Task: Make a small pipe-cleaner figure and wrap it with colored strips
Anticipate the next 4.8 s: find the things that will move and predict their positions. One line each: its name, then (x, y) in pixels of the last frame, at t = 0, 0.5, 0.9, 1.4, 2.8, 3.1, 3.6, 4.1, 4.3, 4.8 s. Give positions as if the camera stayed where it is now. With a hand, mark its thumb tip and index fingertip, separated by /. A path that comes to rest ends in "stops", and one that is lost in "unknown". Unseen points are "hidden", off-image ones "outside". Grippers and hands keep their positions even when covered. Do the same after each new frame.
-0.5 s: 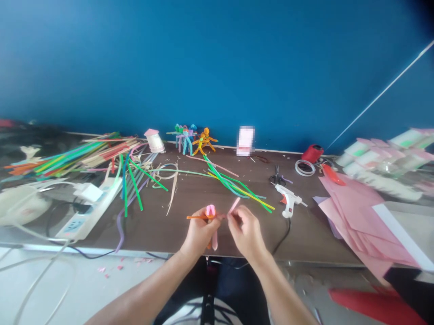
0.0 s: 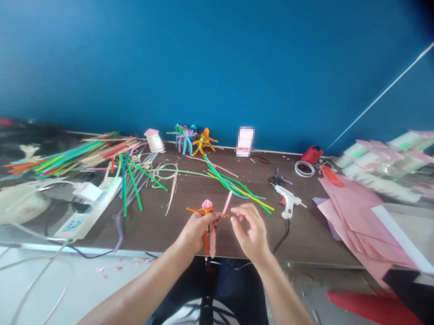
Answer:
left hand: (220, 214)/(219, 216) (223, 212)/(221, 217) (223, 210)/(220, 213) (225, 213)/(222, 219) (220, 212)/(217, 215) (220, 213)/(216, 218) (223, 223)/(225, 224) (221, 217)/(218, 219) stops
right hand: (234, 217)/(231, 212) (228, 215)/(225, 225) (227, 226)/(223, 228) (231, 220)/(229, 220) (225, 225)/(219, 233) (234, 226)/(230, 222) (230, 218)/(234, 229) (234, 222)/(228, 215) (232, 221)/(225, 216) (232, 218)/(226, 228)

